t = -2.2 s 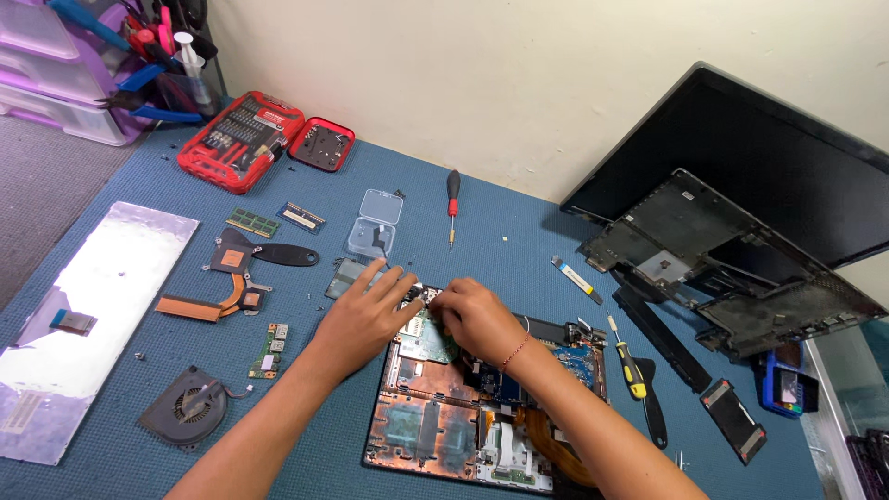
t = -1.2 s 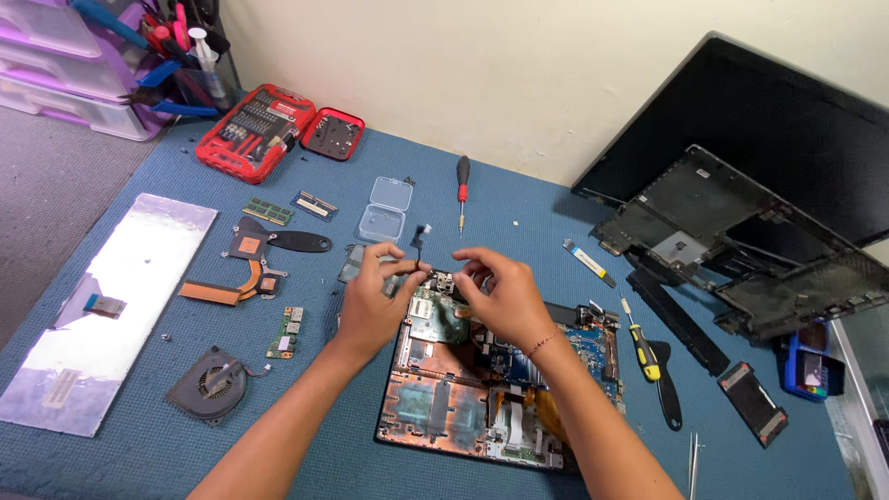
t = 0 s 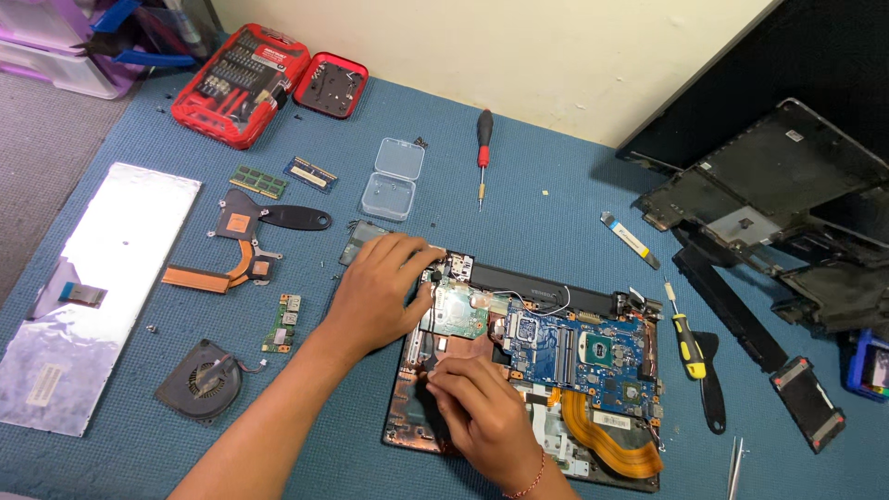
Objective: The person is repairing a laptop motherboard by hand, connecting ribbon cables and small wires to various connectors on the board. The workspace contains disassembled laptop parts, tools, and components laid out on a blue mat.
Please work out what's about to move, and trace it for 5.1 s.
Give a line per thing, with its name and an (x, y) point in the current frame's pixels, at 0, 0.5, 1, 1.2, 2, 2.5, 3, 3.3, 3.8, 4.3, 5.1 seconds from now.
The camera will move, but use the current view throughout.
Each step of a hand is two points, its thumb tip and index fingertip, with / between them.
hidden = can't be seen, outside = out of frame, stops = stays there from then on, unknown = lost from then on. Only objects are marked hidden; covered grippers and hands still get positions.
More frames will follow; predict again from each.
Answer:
short black cable with connector: (432, 322) (416, 312) (414, 313) (416, 313) (451, 314) (459, 338) (453, 344) (449, 343) (463, 321) (466, 323) (443, 319)
left hand: (425, 283)/(439, 253) (421, 269)/(428, 254) (428, 278)/(432, 254) (431, 278)/(435, 254) (430, 287)/(442, 274) (478, 366)/(465, 350) (461, 371)/(461, 348) (449, 365)/(455, 334) (456, 358)/(451, 309) (464, 352)/(459, 287) (428, 276)/(440, 265)
right hand: (433, 388)/(434, 382) (397, 381)/(394, 370) (403, 382)/(402, 371) (403, 381)/(401, 371) (483, 370)/(479, 352) (524, 378)/(529, 359) (658, 452)/(661, 445) (673, 469)/(684, 454) (674, 463)/(686, 446) stops

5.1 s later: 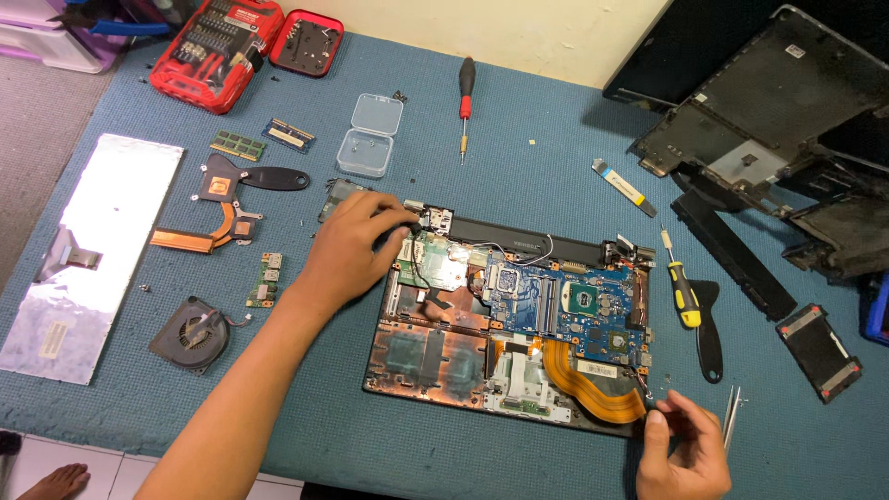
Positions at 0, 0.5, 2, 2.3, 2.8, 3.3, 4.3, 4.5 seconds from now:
short black cable with connector: (418, 272) (412, 274) (390, 237) (409, 223) (403, 231) (384, 276) (400, 255) (408, 260)
left hand: (402, 230)/(413, 218) (412, 233)/(417, 226) (403, 213)/(426, 219) (398, 207)/(420, 213) (415, 230)/(425, 223) (402, 237)/(413, 236) (409, 227)/(414, 211) (405, 221)/(413, 211)

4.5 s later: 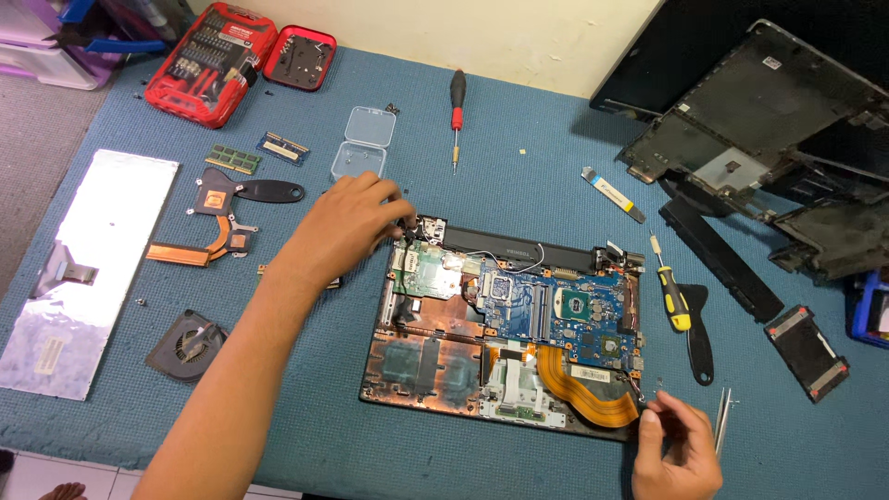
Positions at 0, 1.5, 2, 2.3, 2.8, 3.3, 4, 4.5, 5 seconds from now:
short black cable with connector: (401, 271) (401, 254) (403, 255) (409, 266) (411, 271) (404, 265) (408, 258) (424, 244) (419, 266)
left hand: (398, 232)/(405, 222) (408, 217)/(420, 210) (403, 213)/(423, 208) (412, 236)/(411, 231) (420, 230)/(410, 230) (415, 214)/(415, 220) (422, 218)/(417, 221) (425, 219)/(418, 222) (413, 217)/(399, 204)
right hand: (653, 409)/(660, 394) (405, 291)/(404, 266) (410, 283)/(405, 261) (408, 294)/(408, 266) (411, 295)/(413, 267) (401, 288)/(402, 262) (409, 270)/(408, 264) (435, 249)/(432, 237) (420, 229)/(418, 219)

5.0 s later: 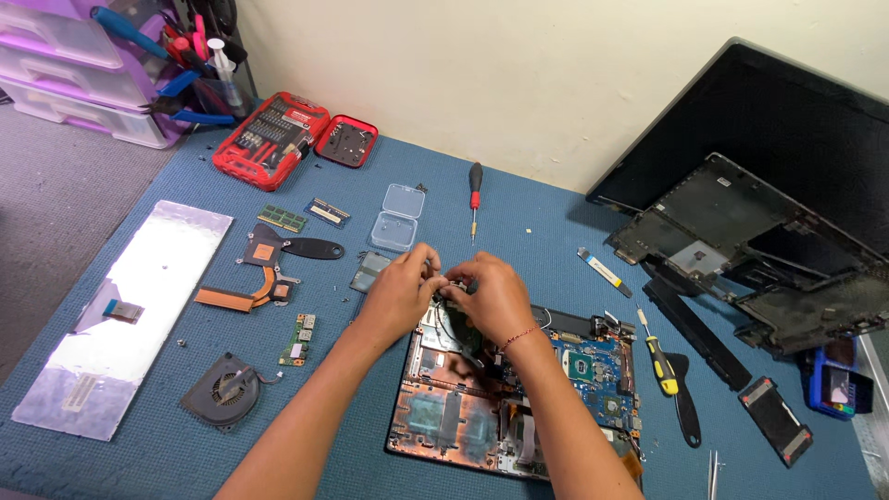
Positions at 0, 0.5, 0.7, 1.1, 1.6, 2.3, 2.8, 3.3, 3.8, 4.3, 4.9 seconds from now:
short black cable with connector: (447, 325) (454, 321) (446, 319) (449, 309) (450, 311) (444, 298) (448, 294) (450, 318) (470, 353) (468, 356) (499, 359)
left hand: (445, 281)/(433, 269) (436, 305)/(435, 295) (439, 300)/(433, 296) (436, 298)/(433, 292) (436, 301)/(442, 287) (434, 289)/(436, 285) (438, 284)/(432, 272) (430, 293)/(441, 293) (462, 368)/(471, 346) (468, 365)/(465, 357) (491, 366)/(487, 347)
right hand: (450, 292)/(448, 283) (454, 296)/(459, 293) (454, 331)/(461, 322) (460, 318)/(458, 314) (454, 322)/(454, 313) (451, 309)/(446, 303) (450, 298)/(447, 293) (459, 340)/(459, 330) (473, 365)/(478, 335) (574, 413)/(592, 378) (632, 450)/(640, 425)

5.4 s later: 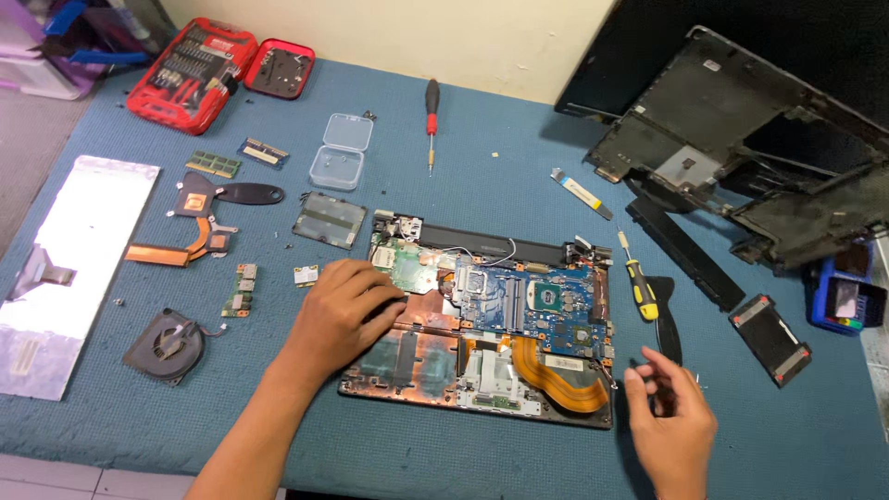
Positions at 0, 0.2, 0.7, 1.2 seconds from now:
left hand: (404, 303)/(397, 294) (405, 304)/(395, 299) (364, 271)/(364, 261) (356, 268)/(359, 273)
right hand: (632, 373)/(642, 349) (570, 354)/(578, 324) (416, 291)/(415, 277) (425, 413)/(436, 386)

